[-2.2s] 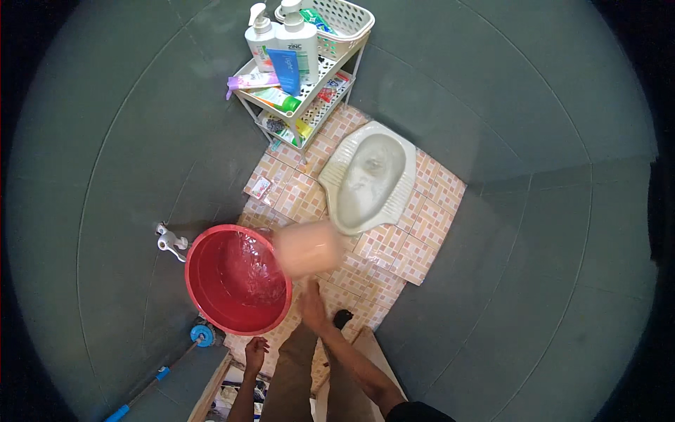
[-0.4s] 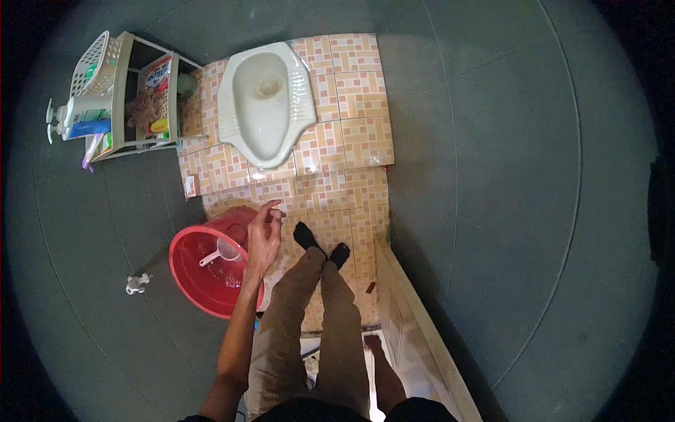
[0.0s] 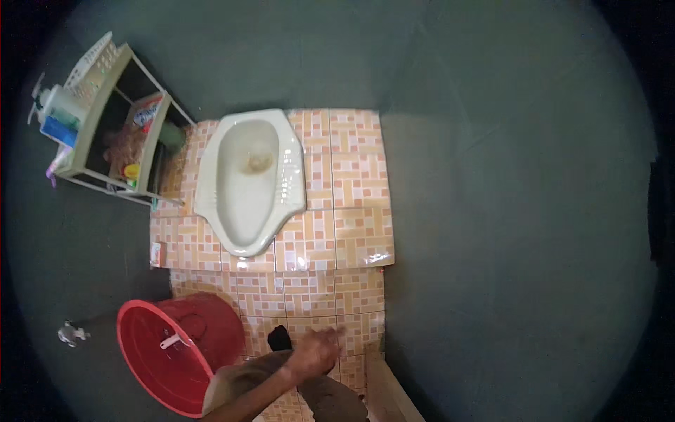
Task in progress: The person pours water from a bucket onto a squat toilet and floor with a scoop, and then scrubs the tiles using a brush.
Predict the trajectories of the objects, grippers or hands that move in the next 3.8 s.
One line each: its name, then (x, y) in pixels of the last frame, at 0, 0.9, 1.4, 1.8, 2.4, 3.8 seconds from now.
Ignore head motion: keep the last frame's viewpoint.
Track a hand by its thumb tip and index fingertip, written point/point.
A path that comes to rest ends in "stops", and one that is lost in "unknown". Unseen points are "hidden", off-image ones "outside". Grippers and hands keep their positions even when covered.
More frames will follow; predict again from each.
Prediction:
small brown scrub brush: (359, 393) (349, 379) (481, 304) (402, 282) outside hidden
left hand: (337, 349)/(339, 329) (328, 352)/(326, 342) (191, 319)/(207, 323) (216, 370)/(214, 347) outside unknown
right hand: (356, 386)/(355, 392) (345, 375)/(342, 386) (468, 311)/(438, 345) (394, 304)/(375, 305) outside unknown

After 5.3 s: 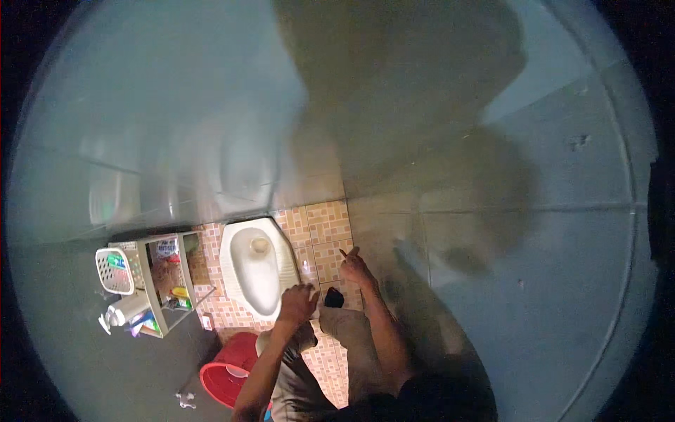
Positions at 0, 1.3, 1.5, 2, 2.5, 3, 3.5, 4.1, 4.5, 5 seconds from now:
small brown scrub brush: (344, 254) (339, 229) (330, 232) (340, 232) (339, 209) (339, 203) (340, 203) (335, 207) (343, 203) (326, 207)
left hand: (312, 296)/(306, 292) (327, 254)/(327, 247) (325, 248)/(326, 240) (320, 244)/(320, 238) (307, 258)/(307, 250) (298, 264)/(296, 255) (294, 259)/(292, 251) (290, 250)/(286, 243) stops
right hand: (339, 263)/(353, 248) (334, 231)/(339, 232) (330, 234)/(334, 232) (342, 234)/(343, 232) (338, 215)/(342, 208) (336, 207)/(340, 201) (336, 208)/(342, 203) (333, 213)/(339, 205) (335, 206)/(339, 203) (326, 213)/(331, 204)

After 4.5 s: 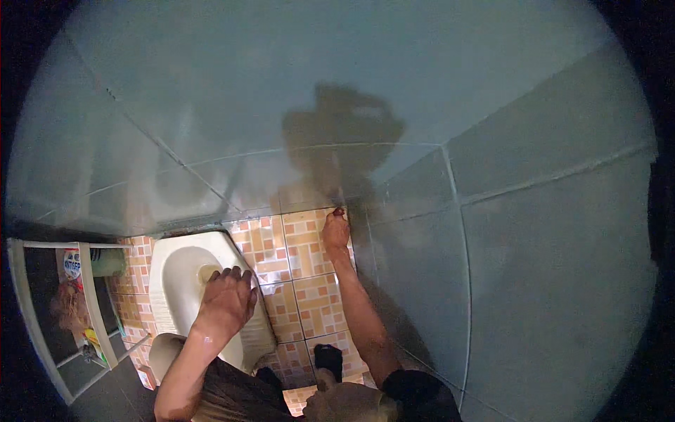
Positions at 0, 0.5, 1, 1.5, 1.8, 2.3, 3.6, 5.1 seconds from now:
small brown scrub brush: (339, 213) (314, 219) (310, 219) (290, 226) (331, 216) (290, 224) (299, 226) (298, 229)
left hand: (249, 292)/(240, 280) (254, 295)/(245, 282) (256, 297)/(245, 284) (261, 304)/(249, 293) (266, 307)/(254, 296) (254, 289)/(241, 276) (289, 283)/(274, 272) (297, 289)/(283, 271)
right hand: (326, 219)/(333, 214) (313, 229)/(320, 215) (304, 228)/(312, 217) (293, 238)/(293, 221) (326, 227)/(334, 216) (286, 230)/(294, 219) (301, 234)/(307, 221) (300, 239)/(305, 225)

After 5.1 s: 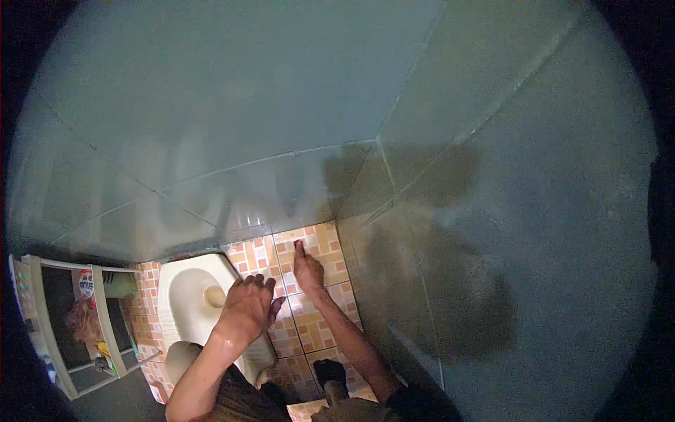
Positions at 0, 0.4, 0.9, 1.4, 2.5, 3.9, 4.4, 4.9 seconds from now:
small brown scrub brush: (298, 247) (294, 248) (331, 230) (292, 241) (332, 234) (326, 234) (287, 240) (287, 242)
right hand: (300, 256)/(305, 242) (298, 256)/(298, 242) (327, 234)/(335, 228) (290, 242)/(298, 242) (327, 239)/(336, 232) (322, 241)/(331, 231) (285, 250)/(296, 235) (287, 251)/(291, 240)

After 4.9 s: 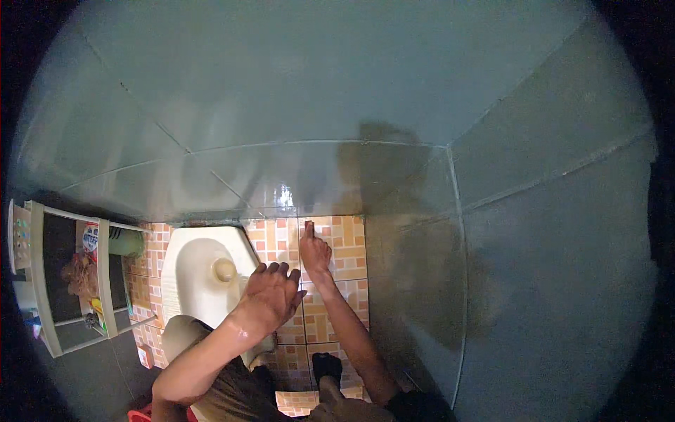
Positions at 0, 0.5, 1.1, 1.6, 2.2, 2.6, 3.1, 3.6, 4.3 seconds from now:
small brown scrub brush: (309, 228) (352, 224) (300, 230) (304, 230) (305, 235) (305, 226) (306, 230) (309, 235) (309, 235)
right hand: (307, 236)/(314, 227) (344, 228)/(358, 222) (298, 239)/(305, 226) (300, 241)/(310, 227) (301, 243)/(307, 235) (301, 232)/(307, 227) (305, 237)/(311, 228) stops

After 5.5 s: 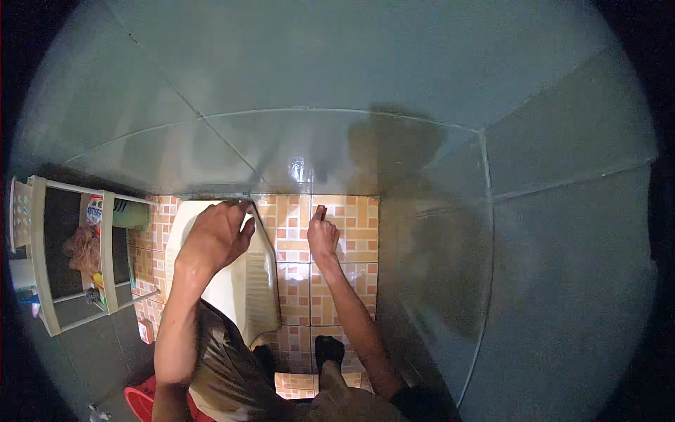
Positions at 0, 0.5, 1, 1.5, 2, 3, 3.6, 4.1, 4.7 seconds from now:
small brown scrub brush: (321, 212) (320, 212) (317, 202) (316, 212) (317, 210) (335, 202) (345, 201) (314, 201) (361, 203)
left hand: (247, 224)/(244, 210) (250, 225)/(247, 211) (254, 226)/(249, 215) (257, 229)/(251, 218) (255, 232)/(251, 220) (257, 240)/(251, 224) (260, 241)/(256, 227) (263, 244)/(256, 228) (264, 245)/(257, 227)
right hand: (318, 219)/(324, 214) (317, 217)/(323, 211) (315, 207)/(322, 202) (314, 218)/(321, 210) (314, 213)/(318, 212) (332, 205)/(335, 207) (337, 201)/(345, 201) (309, 204)/(318, 201) (352, 207)/(360, 199)

